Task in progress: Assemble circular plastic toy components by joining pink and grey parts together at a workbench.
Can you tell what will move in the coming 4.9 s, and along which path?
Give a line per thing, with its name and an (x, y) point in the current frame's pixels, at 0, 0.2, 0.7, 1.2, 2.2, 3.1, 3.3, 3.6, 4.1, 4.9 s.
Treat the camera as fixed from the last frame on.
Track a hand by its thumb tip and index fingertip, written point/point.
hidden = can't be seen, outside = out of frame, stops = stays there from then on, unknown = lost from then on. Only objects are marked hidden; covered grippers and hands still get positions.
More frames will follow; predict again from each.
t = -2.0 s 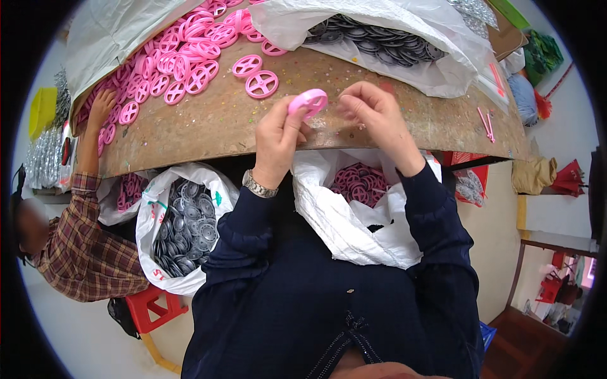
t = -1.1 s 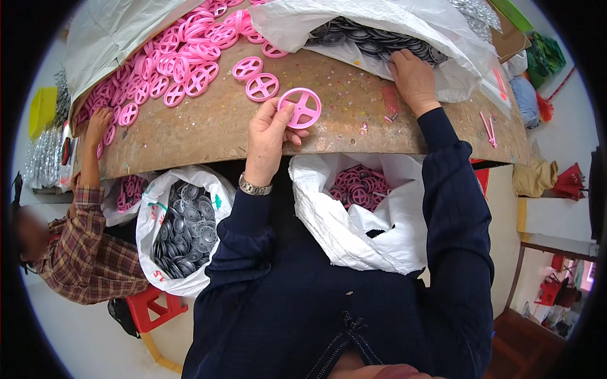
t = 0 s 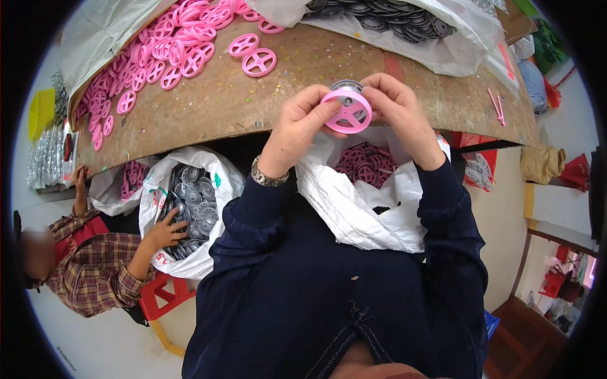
pink spoked plastic wheel: (346, 111) (346, 109) (338, 99) (351, 105) (354, 115) (349, 136) (363, 138) (379, 173) hidden hidden
grey plastic disc: (347, 93) (361, 87) (355, 99) (352, 109) (353, 117) (349, 137) (363, 140) hidden hidden hidden
pink spoked plastic wheel: (259, 63) (259, 63) (259, 63) (259, 63) (259, 63) (259, 63) (259, 63) (259, 63) (262, 57) (320, 94)
left hand: (333, 99)/(342, 103) (332, 97)/(341, 102) (326, 93)/(338, 93) (341, 111)/(347, 99) (353, 121)/(351, 110) (345, 147)/(345, 119) (354, 152)/(350, 124) (299, 85)/(278, 63) (278, 62)/(251, 52) (307, 90)/(318, 84)
right hand: (366, 90)/(358, 87) (375, 84)/(370, 83) (369, 98)/(372, 95) (363, 105)/(361, 96) (362, 112)/(359, 107) (357, 141)/(353, 126) (370, 143)/(366, 125) (391, 164)/(390, 153) (383, 157)/(382, 146) (358, 77)/(357, 72)

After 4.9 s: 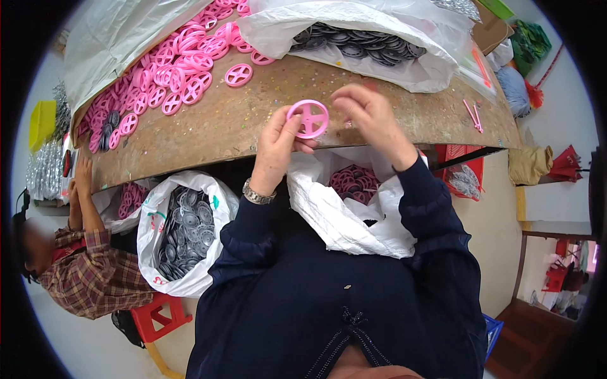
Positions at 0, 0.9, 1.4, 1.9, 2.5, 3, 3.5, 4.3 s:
pink spoked plastic wheel: (307, 119) (305, 111) (324, 113) (331, 121) (339, 128) (341, 128) (374, 170) hidden
grey plastic disc: hidden (387, 62) (330, 114) (332, 125) (340, 130) (341, 130) (375, 174) hidden
pink spoked plastic wheel: (238, 75) (238, 75) (238, 75) (238, 75) (238, 75) (238, 75) (238, 75) (262, 85)
left hand: (295, 116)/(305, 111) (296, 110)/(302, 106) (318, 116)/(321, 107) (323, 127)/(327, 113) (336, 131)/(336, 119) (337, 141)/(333, 116) (275, 91)/(259, 76) (273, 90)/(247, 65)
right hand: (340, 102)/(339, 97) (394, 61)/(396, 57) (341, 112)/(346, 110) (344, 121)/(340, 111) (348, 122)/(347, 120) (344, 134)/(342, 123) (383, 171)/(378, 162) (384, 69)/(395, 60)

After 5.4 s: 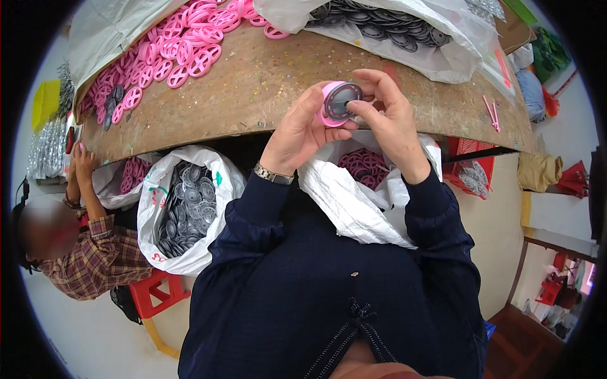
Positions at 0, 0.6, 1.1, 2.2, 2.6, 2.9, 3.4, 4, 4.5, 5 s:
pink spoked plastic wheel: (336, 104) (344, 108) (348, 117) hidden hidden hidden hidden hidden hidden hidden
grey plastic disc: (343, 101) (345, 113) (348, 119) hidden hidden hidden hidden hidden hidden hidden
pink spoked plastic wheel: (276, 31) (276, 31) (276, 31) (276, 31) (276, 31) (276, 31) (280, 31) (269, 37) (306, 76) (310, 77)
left hand: (309, 86)/(341, 88) (339, 103)/(343, 100) (346, 123)/(346, 105) (315, 163)/(312, 149) (310, 158)/(309, 145) (279, 84)/(274, 71) (293, 39)/(267, 28) (277, 43)/(261, 30) (312, 93)/(293, 59) (297, 76)/(314, 70)
right hand: (351, 102)/(352, 85) (352, 117)/(350, 104) (355, 115)/(351, 109) (368, 181)/(371, 170) (358, 194)/(358, 187) (359, 194)/(357, 186) (362, 196)/(358, 185) (405, 80)/(404, 70) (402, 34)/(401, 28) (404, 45)/(402, 43)

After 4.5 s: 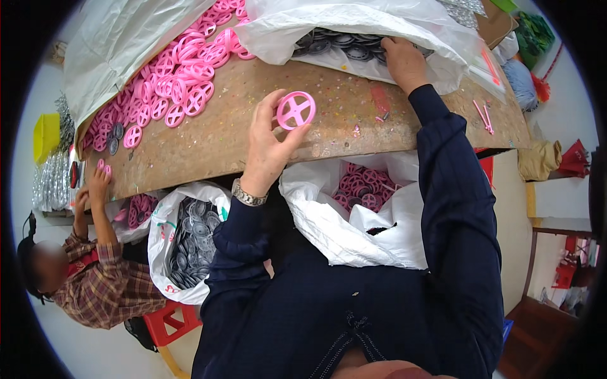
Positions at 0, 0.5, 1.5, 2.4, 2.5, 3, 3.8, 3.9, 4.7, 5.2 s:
pink spoked plastic wheel: (296, 111) (300, 112) (337, 143) (345, 149) (346, 148) (349, 147) hidden hidden hidden hidden
grey plastic disc: hidden (373, 65) (336, 136) (346, 152) (347, 151) (349, 147) hidden hidden hidden hidden
pink spoked plastic wheel: hidden (194, 104) (194, 104) (194, 104) (194, 104) (194, 104) (187, 100) (186, 100) (222, 112) (226, 117)
left hand: (304, 127)/(281, 94) (287, 113)/(304, 103) (332, 143)/(331, 122) (338, 152)/(340, 138) (339, 151)/(341, 137) (341, 156)/(342, 136) (212, 102)/(198, 95) (204, 103)/(191, 99) (224, 121)/(218, 120) (230, 122)/(223, 119)
right hand: (387, 49)/(385, 43) (389, 63)/(387, 61) (351, 135)/(356, 129) (354, 144)/(351, 138) (354, 144)/(351, 138) (353, 151)/(351, 140) (388, 187)/(384, 173) (381, 184)/(376, 171) (388, 57)/(398, 53) (388, 58)/(400, 54)

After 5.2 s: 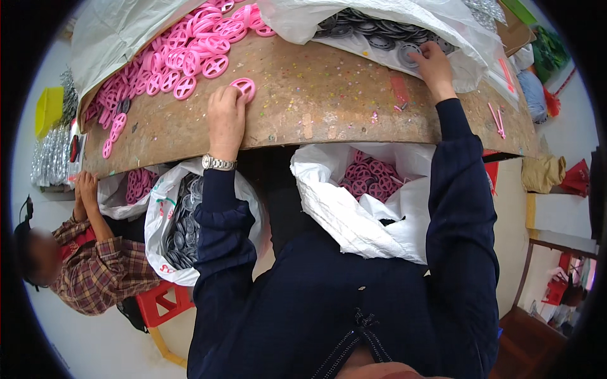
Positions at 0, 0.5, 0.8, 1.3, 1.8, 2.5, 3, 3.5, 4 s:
pink spoked plastic wheel: (242, 91) (242, 86) (292, 93) (341, 117) (347, 129) (351, 127) (354, 139) hidden hidden
grey plastic disc: (410, 56) (390, 73) (348, 95) (344, 116) (347, 131) (349, 125) (356, 141) hidden hidden
pink spoked plastic wheel: (215, 65) (215, 65) (215, 65) (215, 65) (215, 65) (215, 65) (215, 65) (218, 64) (236, 81)
left hand: (245, 96)/(239, 93) (248, 92)/(242, 87) (265, 88)/(275, 85) (325, 110)/(332, 105) (338, 127)/(340, 120) (343, 132)/(342, 111) (339, 138)/(336, 114) (224, 73)/(215, 65) (242, 93)/(233, 83)
right hand: (410, 53)/(422, 50) (400, 70)/(402, 73) (363, 89)/(362, 92) (355, 106)/(359, 99) (355, 122)/(352, 115) (357, 125)/(351, 117) (357, 137)/(355, 131) (379, 178)/(377, 161) (403, 93)/(402, 86)

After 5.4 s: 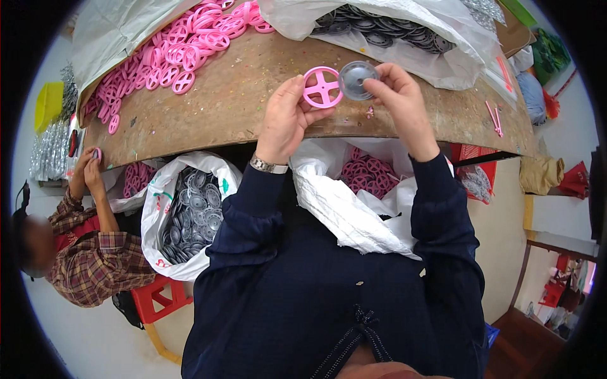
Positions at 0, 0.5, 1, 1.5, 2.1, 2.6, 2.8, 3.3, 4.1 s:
pink spoked plastic wheel: (322, 87) (345, 101) (349, 113) (356, 120) (368, 138) hidden hidden hidden hidden
grey plastic disc: (358, 81) (345, 103) (350, 116) (355, 121) (368, 142) hidden hidden hidden hidden
pink spoked plastic wheel: hidden hidden hidden hidden hidden (218, 39) (219, 43) (246, 55) (268, 80)
small bunch of pink wheels: hidden hidden hidden hidden hidden (199, 34) (201, 38) (222, 47) (225, 57)
left hand: (296, 77)/(317, 77) (323, 93)/(339, 92) (341, 106)/(339, 106) (348, 126)/(348, 111) (349, 125)/(345, 98) (234, 43)/(212, 26) (229, 47)/(210, 30) (251, 64)/(236, 44) (278, 94)/(258, 67)
right hand: (369, 79)/(369, 76) (351, 103)/(350, 88) (354, 117)/(354, 104) (356, 112)/(352, 109) (373, 137)/(370, 132) (378, 172)/(377, 160) (370, 167)/(368, 155) (384, 90)/(378, 84) (370, 39)/(390, 38)

